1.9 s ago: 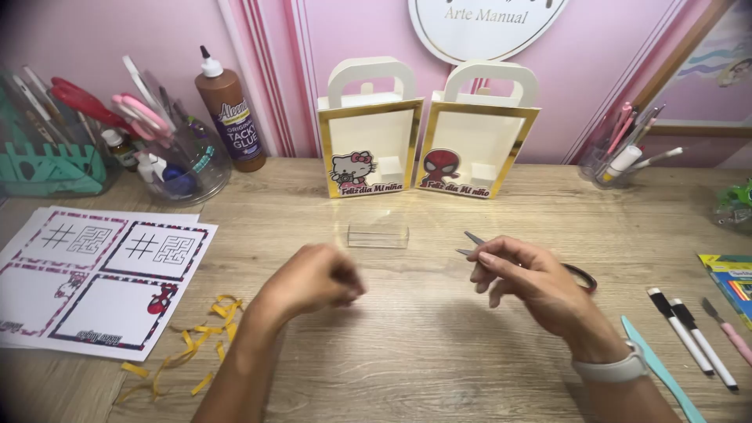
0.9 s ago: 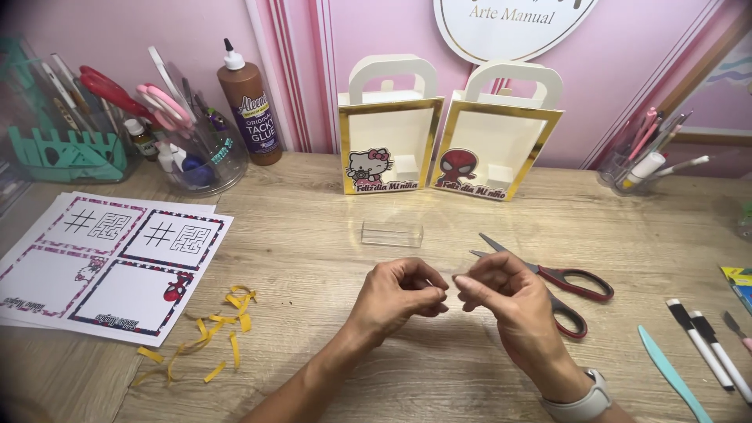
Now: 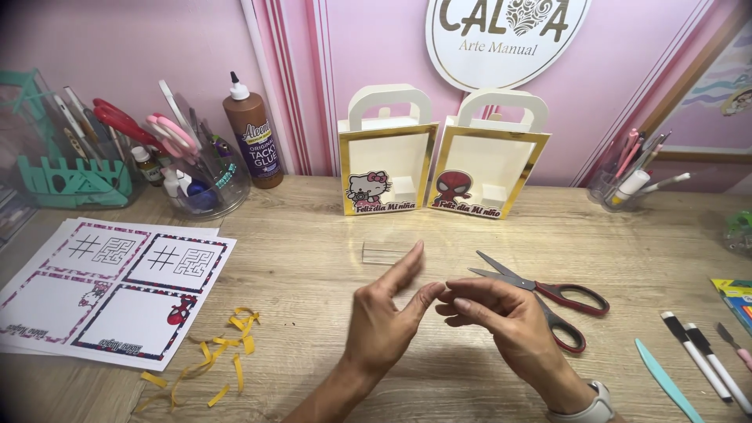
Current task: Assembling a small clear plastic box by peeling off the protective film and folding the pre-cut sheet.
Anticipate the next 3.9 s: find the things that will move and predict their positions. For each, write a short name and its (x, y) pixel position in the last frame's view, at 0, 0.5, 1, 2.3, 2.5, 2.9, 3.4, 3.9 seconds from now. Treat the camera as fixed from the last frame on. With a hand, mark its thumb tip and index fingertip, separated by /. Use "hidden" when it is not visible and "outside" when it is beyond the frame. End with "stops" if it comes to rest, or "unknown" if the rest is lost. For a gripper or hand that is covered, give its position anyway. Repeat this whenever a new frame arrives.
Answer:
clear pre-cut plastic box sheet: (444, 289) (447, 298) (451, 292) (449, 292) (455, 294) (450, 302) (465, 309) (456, 285)
left hand: (445, 292)/(418, 239) (442, 288)/(444, 277) (451, 302)/(455, 293) (455, 308)/(444, 267) (457, 307)/(452, 280) (446, 291)/(449, 298) (457, 305)/(458, 297) (448, 304)/(444, 284)
right hand: (458, 304)/(446, 285) (451, 313)/(451, 304) (468, 294)/(467, 285) (464, 303)/(453, 290) (463, 303)/(461, 291) (452, 308)/(450, 312) (469, 292)/(468, 292) (477, 286)/(466, 280)

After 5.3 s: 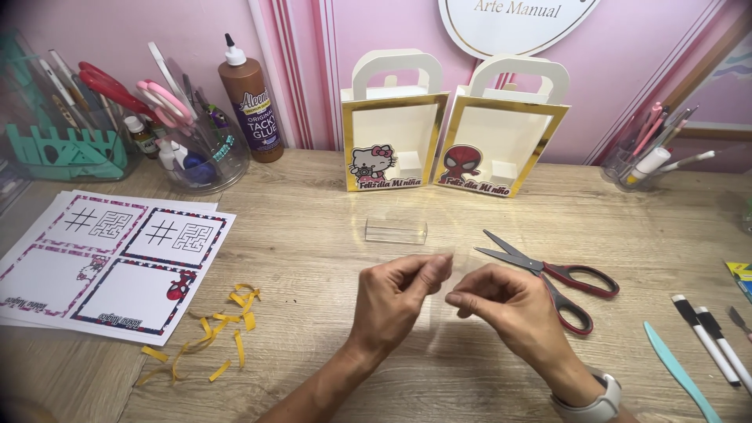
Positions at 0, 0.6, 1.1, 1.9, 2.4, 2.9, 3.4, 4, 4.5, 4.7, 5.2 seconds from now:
clear pre-cut plastic box sheet: (451, 288) (465, 264) (460, 257) (458, 275) (461, 270) (477, 256) (459, 272) (456, 256) (454, 263) (455, 269) (460, 274)
left hand: (448, 263)/(454, 261) (466, 290)/(462, 268) (450, 275)/(448, 242) (455, 281)/(456, 281) (460, 284)/(458, 249) (463, 296)/(467, 263) (445, 280)/(435, 243) (448, 280)/(440, 231) (442, 269)/(440, 230) (447, 269)/(442, 254) (458, 288)/(458, 273)
right hand: (448, 299)/(458, 296) (472, 275)/(478, 270) (474, 272)/(468, 265) (451, 295)/(456, 290) (468, 281)/(462, 277) (491, 260)/(486, 260) (474, 275)/(506, 239) (469, 273)/(468, 233) (484, 274)/(477, 234) (472, 273)/(475, 251) (520, 255)/(476, 260)

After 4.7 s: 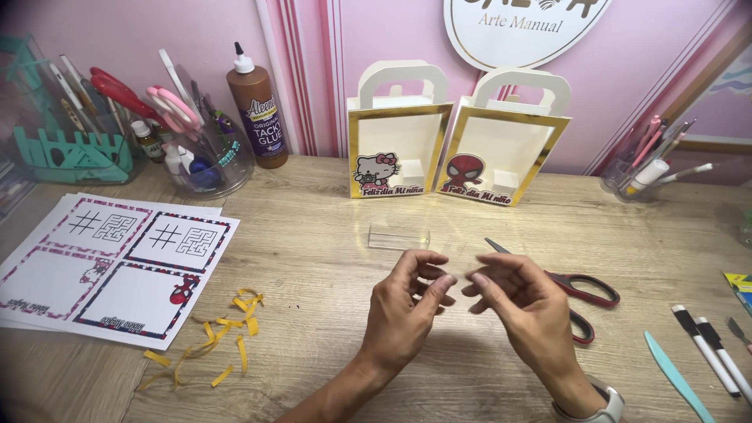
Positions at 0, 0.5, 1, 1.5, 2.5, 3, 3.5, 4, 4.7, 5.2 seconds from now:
clear pre-cut plastic box sheet: (459, 277) (464, 283) (466, 282) (459, 298) (458, 315) (434, 279) (459, 283) (454, 279) (460, 295) (461, 297)
left hand: (452, 278)/(447, 263) (462, 297)/(462, 282) (455, 298)/(463, 284) (450, 311)/(454, 295) (456, 329)/(462, 314) (437, 273)/(426, 252) (452, 295)/(442, 271) (455, 290)/(441, 273) (456, 297)/(444, 277) (459, 306)/(447, 284)
right hand: (476, 282)/(479, 260) (524, 265)/(480, 269) (482, 287)/(478, 286) (490, 277)/(471, 279) (460, 288)/(455, 281) (443, 330)/(443, 291) (486, 272)/(478, 253) (485, 286)/(467, 278) (482, 298)/(474, 285) (496, 280)/(469, 276)

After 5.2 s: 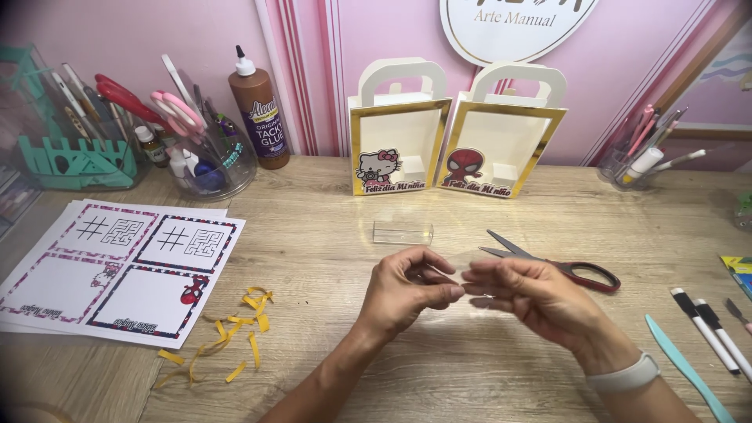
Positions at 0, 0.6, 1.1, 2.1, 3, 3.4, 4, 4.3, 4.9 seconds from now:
clear pre-cut plastic box sheet: (465, 286) (465, 289) (461, 298) (466, 278) (474, 267) (459, 284) (460, 265) stops
left hand: (464, 293)/(451, 273) (460, 292)/(449, 272) (466, 306)/(456, 282) (452, 296)/(449, 260) (447, 294)/(456, 253) (455, 306)/(453, 254) (452, 269)/(446, 230) (465, 283)/(458, 243) (472, 287)/(457, 250)
right hand: (498, 268)/(472, 265) (493, 271)/(466, 262) (482, 271)/(472, 257) (477, 284)/(479, 249) (501, 247)/(489, 240) (487, 257)/(478, 224) (466, 275)/(472, 236) (464, 276)/(473, 232) (474, 266)/(474, 246)

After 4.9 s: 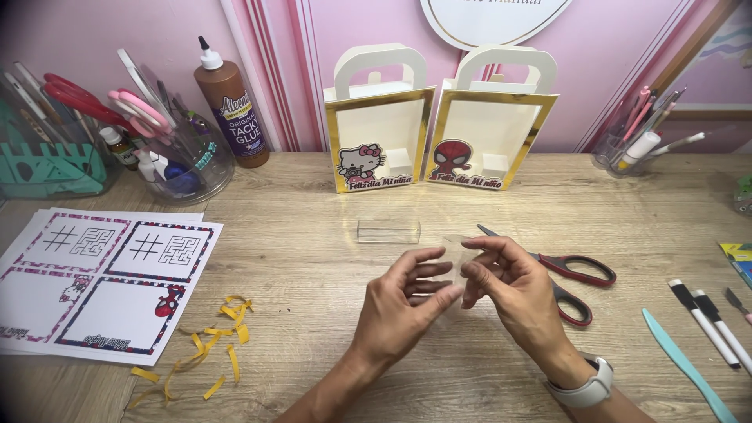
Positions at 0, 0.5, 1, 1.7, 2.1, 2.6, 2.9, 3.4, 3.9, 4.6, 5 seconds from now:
clear pre-cut plastic box sheet: (454, 268) (441, 267) (447, 270) (457, 275) (456, 275) (464, 285) (460, 283) (460, 277) (452, 277) (458, 281) (456, 283)
left hand: (462, 292)/(446, 251) (448, 281)/(440, 251) (459, 290)/(456, 250) (446, 285)/(448, 262) (449, 287)/(455, 254) (452, 292)/(458, 268) (444, 284)/(451, 259) (442, 281)/(448, 255) (434, 274)/(447, 253) (442, 282)/(450, 255) (445, 284)/(450, 256)
right hand: (464, 267)/(464, 245) (453, 283)/(446, 241) (453, 282)/(461, 270) (460, 300)/(470, 271) (468, 292)/(470, 264) (491, 282)/(489, 271) (470, 301)/(474, 275) (465, 299)/(472, 266) (466, 290)/(456, 268) (466, 313)/(460, 304) (468, 304)/(465, 303)

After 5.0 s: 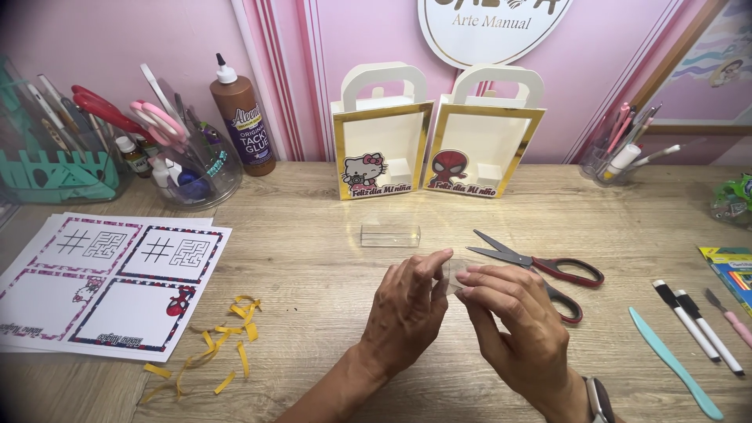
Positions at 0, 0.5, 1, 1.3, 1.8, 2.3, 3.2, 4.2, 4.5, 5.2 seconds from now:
clear pre-cut plastic box sheet: (455, 277) (455, 277) (458, 278) (457, 278) (458, 280) (457, 280) (462, 292) (463, 290) (461, 282) (461, 282)
left hand: (444, 281)/(448, 254) (443, 280)/(448, 252) (435, 275)/(452, 253) (435, 277)/(453, 251) (435, 279)/(452, 255) (434, 277)/(452, 253) (477, 314)/(464, 273) (477, 313)/(457, 273) (447, 277)/(464, 255) (443, 276)/(456, 266)
right hand: (466, 295)/(463, 293) (461, 296)/(466, 291) (473, 286)/(477, 290) (475, 286)/(474, 279) (467, 301)/(471, 275) (470, 294)/(472, 273) (484, 285)/(479, 270) (490, 304)/(494, 271) (472, 302)/(474, 273) (473, 305)/(473, 273)

